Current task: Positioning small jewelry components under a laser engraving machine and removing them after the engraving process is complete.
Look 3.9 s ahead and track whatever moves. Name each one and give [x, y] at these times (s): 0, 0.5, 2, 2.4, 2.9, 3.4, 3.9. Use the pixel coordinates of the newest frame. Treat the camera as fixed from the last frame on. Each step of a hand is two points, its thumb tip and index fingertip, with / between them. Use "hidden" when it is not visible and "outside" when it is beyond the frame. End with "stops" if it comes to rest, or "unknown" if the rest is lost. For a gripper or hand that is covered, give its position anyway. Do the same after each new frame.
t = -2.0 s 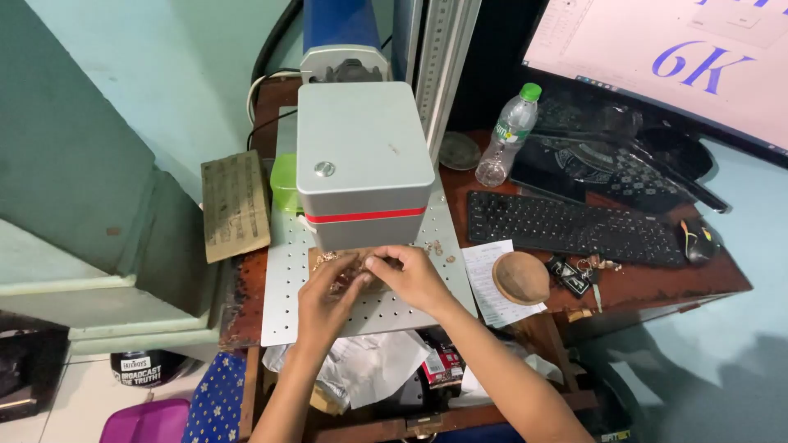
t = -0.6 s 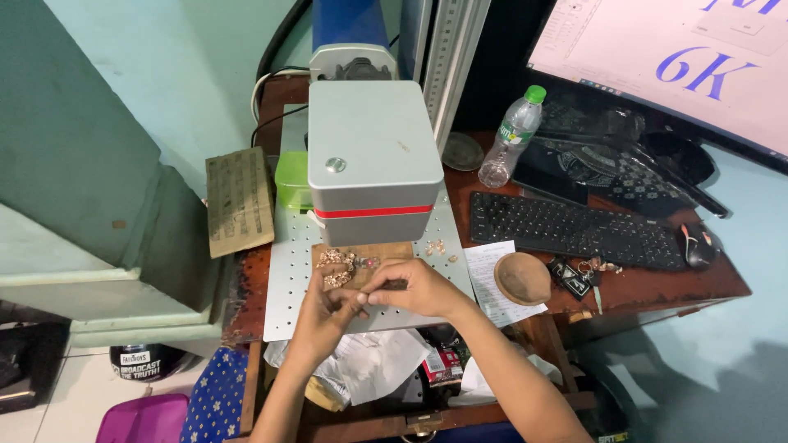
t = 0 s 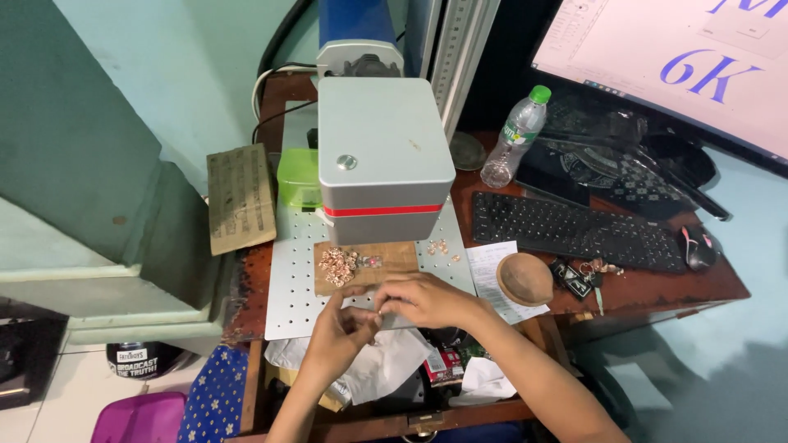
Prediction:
small rose-gold jewelry piece: [377, 314] [375, 270] [375, 268] [375, 264] stops
left hand: [381, 321]/[369, 292] [317, 290]/[313, 276] [311, 291]/[307, 279] [312, 291]/[309, 278] [312, 291]/[310, 279] [315, 290]/[308, 275] [338, 295]/[311, 263]
right hand: [383, 310]/[379, 313] [382, 260]/[371, 267] [380, 263]/[379, 271] [376, 254]/[370, 257] [372, 255]/[370, 256] [380, 253]/[379, 248] [413, 290]/[422, 257]

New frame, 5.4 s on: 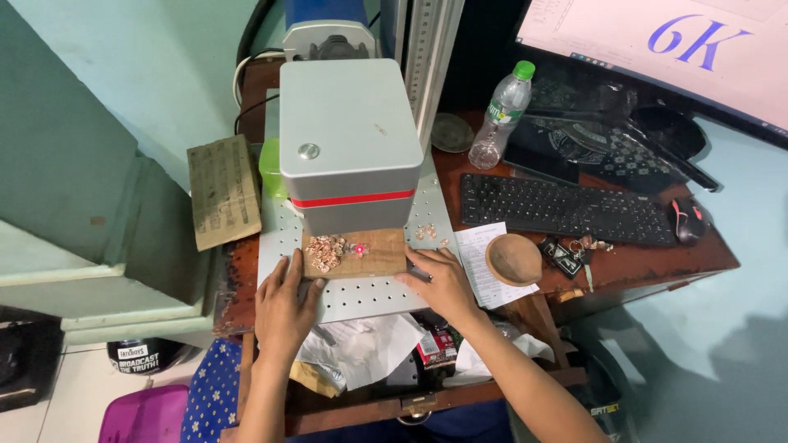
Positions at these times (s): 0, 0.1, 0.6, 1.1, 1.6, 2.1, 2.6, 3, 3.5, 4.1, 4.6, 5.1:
small rose-gold jewelry piece: [361, 249] [361, 249] [361, 249] [361, 249] [361, 249] [361, 249] [361, 249] [359, 251] [393, 354] [409, 382] [420, 392] [404, 358]
left hand: [324, 283]/[298, 252] [325, 282]/[299, 252] [324, 283]/[298, 252] [325, 279]/[299, 250] [325, 280]/[299, 250] [325, 282]/[295, 251] [321, 284]/[288, 249] [308, 291]/[286, 258] [395, 363]/[390, 355] [413, 385]/[409, 376] [429, 406]/[425, 382] [412, 372]/[408, 359]
right hand: [399, 279]/[405, 249] [399, 279]/[405, 249] [399, 279]/[405, 248] [400, 279]/[406, 248] [399, 279]/[406, 248] [402, 279]/[412, 246] [370, 249]/[362, 245] [364, 251]/[357, 246] [396, 360]/[386, 346] [411, 381]/[408, 373] [424, 383]/[417, 381] [408, 357]/[402, 354]

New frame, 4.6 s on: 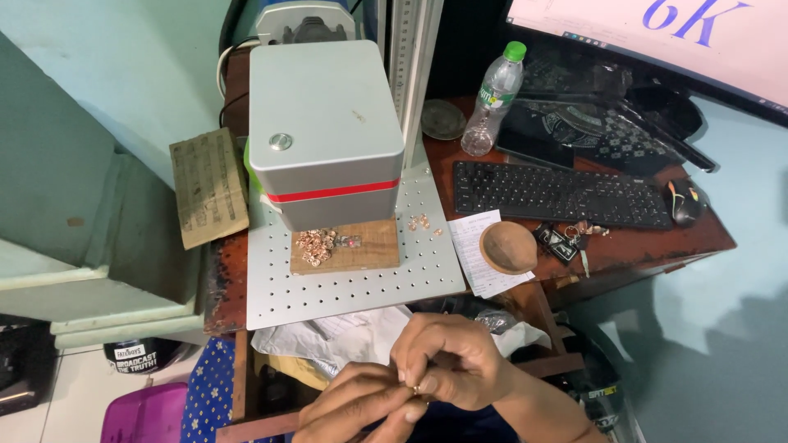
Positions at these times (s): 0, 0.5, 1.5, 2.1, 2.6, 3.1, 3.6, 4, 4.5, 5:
small rose-gold jewelry piece: [415, 389] [399, 354] [416, 226] hidden hidden hidden hidden hidden hidden hidden
small rose-gold jewelry piece: hidden hidden hidden hidden hidden [344, 257] [352, 285] [357, 291] [355, 262] [356, 248]
left hand: [425, 403]/[421, 379] [408, 367]/[403, 355] [321, 270]/[316, 265] [321, 268]/[313, 261] [315, 268]/[310, 263] [345, 269]/[340, 251] [350, 288]/[339, 269] [352, 294]/[345, 279] [349, 278]/[341, 269] [307, 266]/[305, 260]
right hand: [420, 381]/[412, 378] [403, 353]/[397, 350] [418, 231]/[412, 221] [342, 242]/[336, 235] [341, 239]/[339, 235] [352, 260]/[344, 253] [355, 291]/[345, 279] [364, 288]/[356, 286] [359, 256]/[354, 257] [363, 242]/[355, 246]

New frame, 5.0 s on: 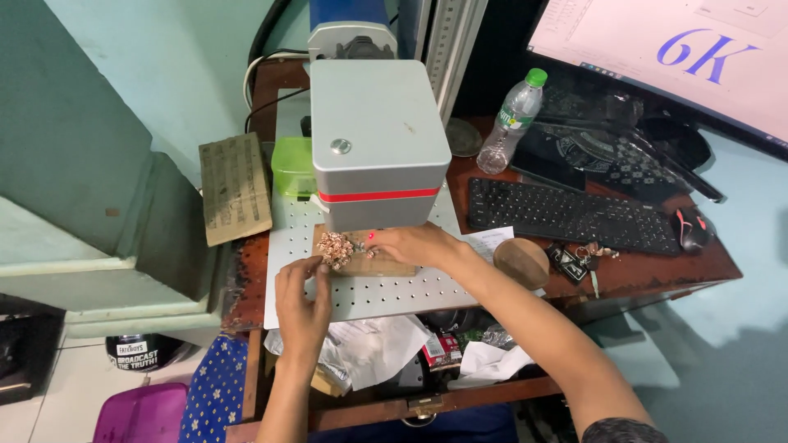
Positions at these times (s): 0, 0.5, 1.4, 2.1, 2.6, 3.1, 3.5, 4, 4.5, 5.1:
left hand: [324, 267]/[323, 261] [310, 266]/[308, 259] [308, 268]/[309, 261] [309, 272]/[313, 262] [302, 270]/[301, 258] [329, 278]/[306, 248] stops
right hand: [377, 248]/[370, 251] [376, 248]/[370, 252] [368, 248]/[371, 243] [362, 250]/[363, 243] [363, 247]/[369, 242] [406, 279]/[415, 241] [407, 279]/[415, 249] stops

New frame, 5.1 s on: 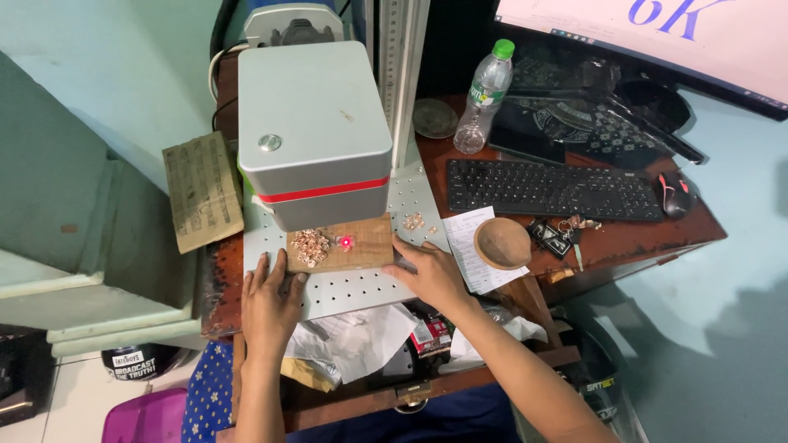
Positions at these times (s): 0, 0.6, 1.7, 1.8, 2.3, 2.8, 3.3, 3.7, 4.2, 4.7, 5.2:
small rose-gold jewelry piece: [346, 244] [346, 244] [346, 242] [370, 228] [408, 223] hidden hidden hidden hidden hidden hidden
small rose-gold jewelry piece: hidden hidden hidden hidden hidden hidden hidden [313, 266] [336, 269] [348, 248] [348, 246]
left hand: [305, 276]/[282, 251] [304, 277]/[279, 249] [308, 277]/[300, 254] [309, 272]/[305, 259] [315, 268]/[309, 265] [324, 271]/[312, 267] [312, 262]/[307, 258] [311, 264]/[303, 255] [337, 273]/[330, 259] [291, 278]/[291, 265] [289, 276]/[290, 265]
right hand: [387, 269]/[394, 239] [390, 270]/[399, 234] [357, 239]/[346, 240] [380, 235]/[368, 235] [411, 219]/[408, 216] [385, 239]/[379, 233] [335, 266]/[330, 259] [321, 273]/[318, 259] [342, 267]/[340, 264] [352, 240]/[345, 244] [346, 241]/[342, 240]

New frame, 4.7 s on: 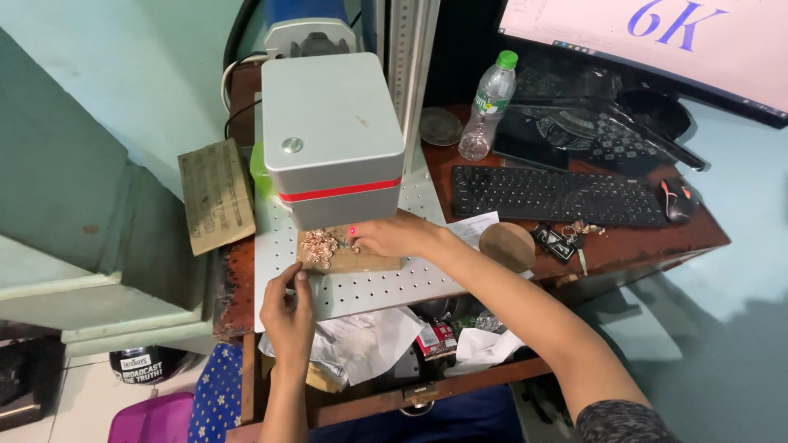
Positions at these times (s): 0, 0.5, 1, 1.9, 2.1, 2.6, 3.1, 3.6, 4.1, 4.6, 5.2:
right hand: [360, 241]/[353, 245] [354, 243]/[350, 241] [355, 232]/[355, 221] [355, 246]/[360, 245] [351, 245]/[356, 246] [364, 255]/[363, 250] [355, 242]/[355, 228] [381, 249]/[378, 231] [362, 248]/[358, 250] [359, 239]/[346, 243] [362, 239]/[348, 249]

